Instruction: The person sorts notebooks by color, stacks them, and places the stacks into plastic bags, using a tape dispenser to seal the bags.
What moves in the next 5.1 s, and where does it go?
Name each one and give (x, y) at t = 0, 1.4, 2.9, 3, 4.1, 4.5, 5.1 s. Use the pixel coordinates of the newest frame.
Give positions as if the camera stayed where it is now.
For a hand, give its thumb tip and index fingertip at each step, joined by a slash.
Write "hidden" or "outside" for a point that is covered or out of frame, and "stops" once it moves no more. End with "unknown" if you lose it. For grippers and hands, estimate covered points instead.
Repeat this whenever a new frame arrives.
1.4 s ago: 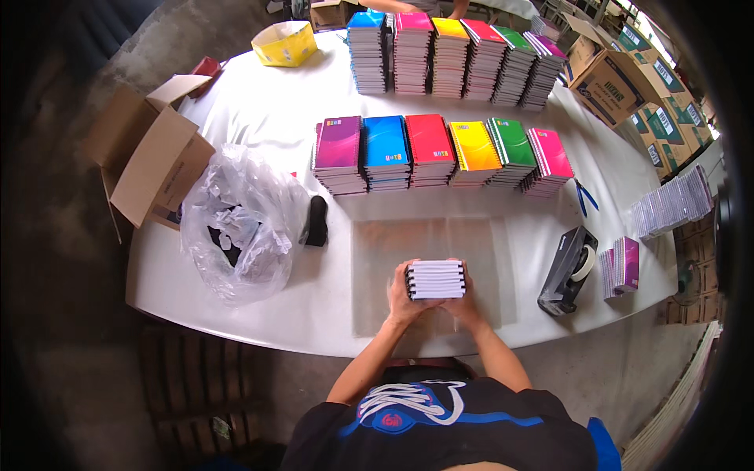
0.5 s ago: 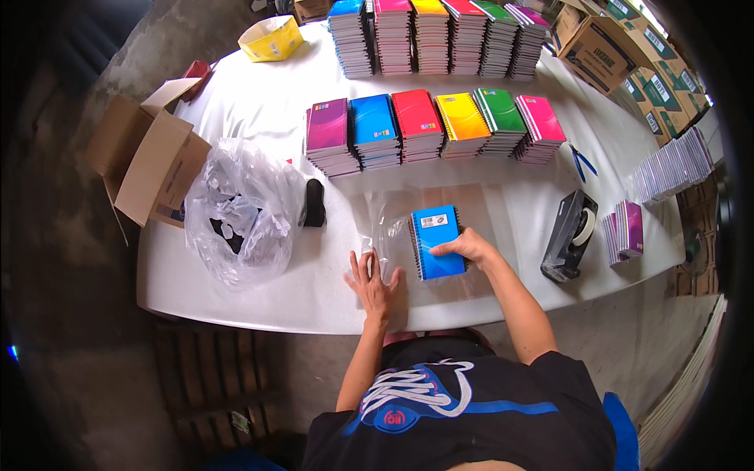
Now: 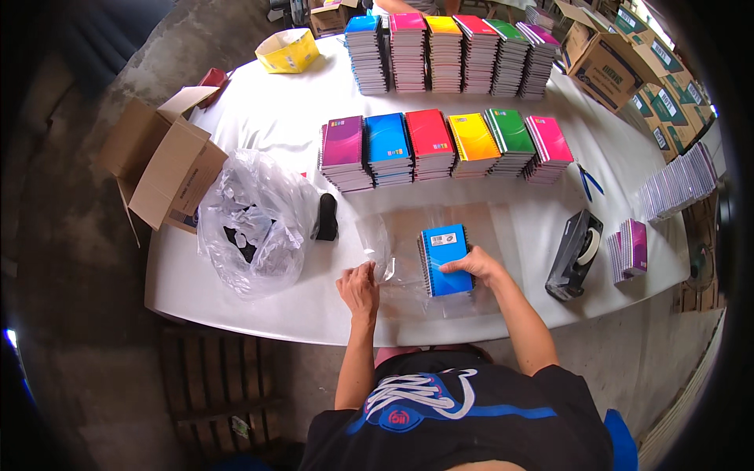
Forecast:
stack of spiral notebooks with blue and purple outer covers: (445, 260) (444, 261) (446, 254) (447, 254) (419, 250) (424, 255) (430, 261)
left hand: (372, 262)/(366, 264) (369, 269)/(356, 252) (390, 253)/(382, 251) (392, 255)/(384, 247) (421, 286)/(406, 225) (426, 277)/(406, 222) (422, 282)/(424, 249)
right hand: (442, 271)/(443, 255) (440, 270)/(440, 254) (441, 263)/(447, 254) (441, 263)/(448, 254) (414, 260)/(444, 223) (422, 256)/(449, 225) (467, 269)/(484, 246)

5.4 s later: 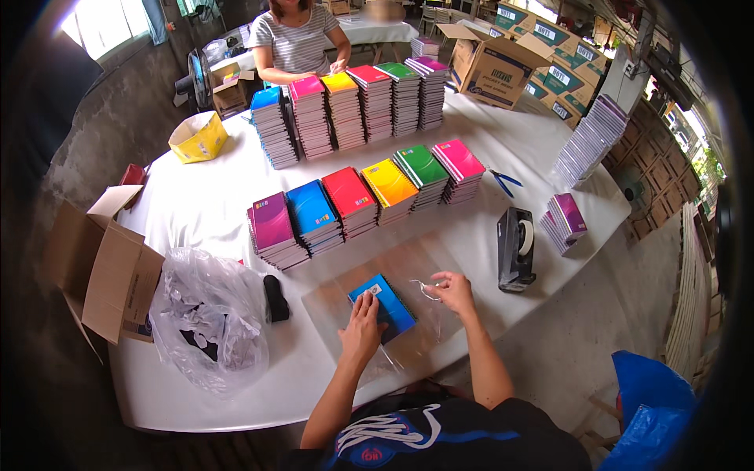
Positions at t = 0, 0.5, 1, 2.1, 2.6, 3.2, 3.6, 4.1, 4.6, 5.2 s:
clear plastic wrapping sheet: (398, 309) (387, 313) (387, 314) (392, 317) (386, 321) (388, 320) (387, 321) (396, 318) (387, 321) (388, 318)
left hand: (382, 327)/(375, 296) (389, 322)/(392, 294) (389, 325)/(393, 297) (400, 328)/(373, 292) (381, 324)/(374, 296) (383, 324)/(374, 296) (384, 326)/(376, 296) (390, 323)/(356, 289) (405, 359)/(350, 325) (372, 350)/(379, 320)
right hand: (426, 286)/(431, 284) (399, 321)/(399, 313) (382, 274)/(359, 254) (394, 319)/(373, 307) (428, 288)/(429, 250) (532, 281)/(526, 279) (457, 295)/(450, 281) (398, 314)/(408, 271) (393, 339)/(404, 289) (413, 334)/(402, 302)

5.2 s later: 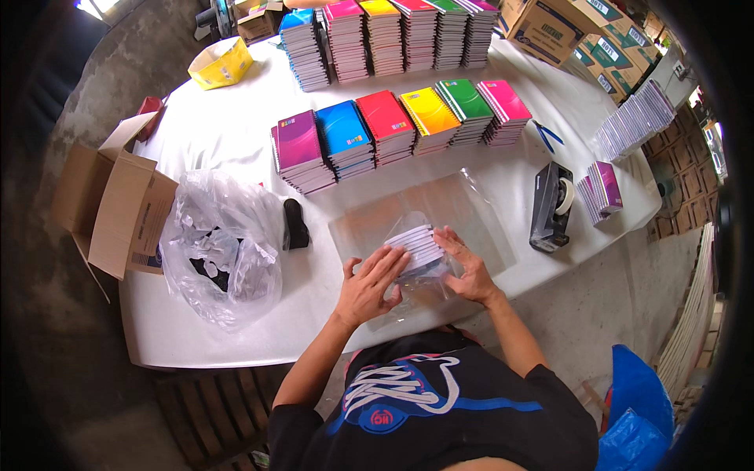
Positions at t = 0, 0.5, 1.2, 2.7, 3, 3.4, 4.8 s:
left hand: (394, 288)/(406, 255) (402, 298)/(412, 251) (382, 303)/(413, 254) (420, 268)/(413, 255) (406, 247)/(400, 237) (402, 244)/(363, 194) (406, 274)/(414, 266)
right hand: (439, 276)/(433, 239) (436, 268)/(415, 252) (567, 226)/(559, 225) (430, 268)/(423, 249) (419, 252)/(411, 222) (413, 250)/(405, 233) (568, 227)/(576, 221)

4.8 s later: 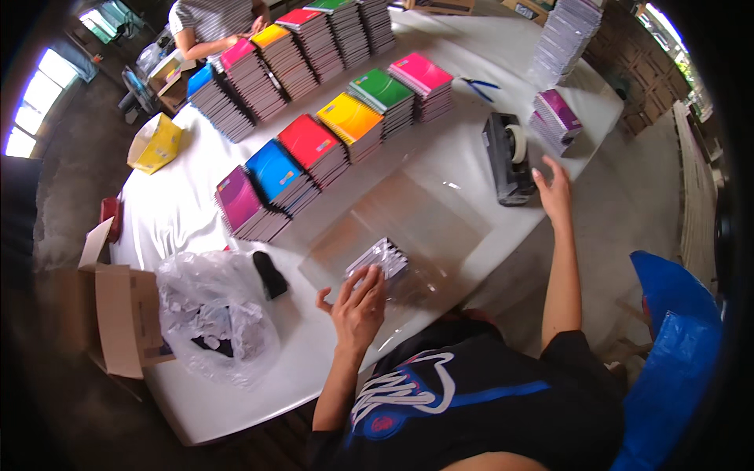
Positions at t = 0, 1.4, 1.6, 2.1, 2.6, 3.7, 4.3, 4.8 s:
left hand: (380, 285)/(382, 276) (388, 296)/(379, 268) (395, 285)/(382, 243) (381, 303)/(341, 265) (386, 316)/(360, 282) (366, 308)/(380, 268) (364, 320)/(387, 269) (358, 321)/(389, 272)
right hand: (529, 171)/(536, 161) (390, 277)/(400, 296) (391, 291)/(402, 301) (399, 283)/(382, 229) (415, 289)/(393, 267) (366, 203)/(356, 194) (529, 168)/(524, 173) (476, 208)/(466, 195)

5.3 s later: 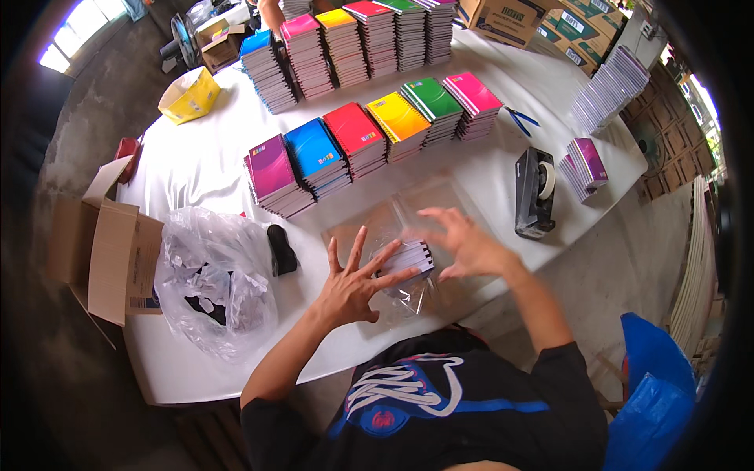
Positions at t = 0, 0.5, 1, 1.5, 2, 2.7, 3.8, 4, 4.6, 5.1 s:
left hand: (369, 320)/(408, 274) (410, 263)/(405, 245) (404, 269)/(358, 221) (404, 261)/(380, 228) (399, 262)/(391, 242) (396, 285)/(369, 229) (391, 286)/(404, 273) (396, 288)/(406, 270) (399, 287)/(391, 255) (405, 291)/(405, 252)
right hand: (432, 274)/(406, 232) (414, 276)/(433, 205) (412, 256)/(400, 221) (403, 230)/(394, 202) (408, 259)/(407, 245) (415, 259)/(407, 259) (544, 249)/(539, 245) (554, 253)/(556, 251) (408, 278)/(403, 298) (433, 287)/(429, 297)

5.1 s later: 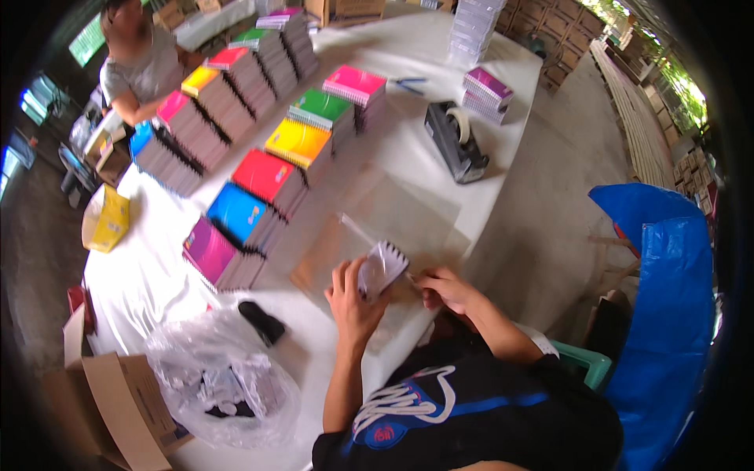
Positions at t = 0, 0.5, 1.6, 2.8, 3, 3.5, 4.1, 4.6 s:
stack of spiral notebooks with blue and purple outer covers: (382, 270) (505, 137) (496, 83) stops
clear plastic wrapping sheet: (382, 270) (505, 137) (496, 83) stops
blue spiral notebooks: (237, 211) (237, 211) (237, 211) (310, 265) (322, 267) (314, 235) (313, 235) (319, 225)
red spiral notebooks: (263, 174) (263, 174) (263, 174) (263, 174) (267, 174) (245, 159) (321, 224) (322, 216)
left hand: (393, 293)/(373, 259) (410, 270)/(370, 243) (333, 309)/(289, 315) (312, 272)/(306, 255) (321, 270)/(314, 256) (286, 239)/(310, 214) (326, 235)/(322, 219) (318, 217)/(325, 205)
right hand: (415, 274)/(417, 285) (541, 141)/(513, 106) (431, 82)/(415, 68) (311, 206)/(268, 187) (296, 181)/(267, 178) (283, 153)/(262, 152) (353, 120)/(329, 111) (359, 122)/(339, 114)

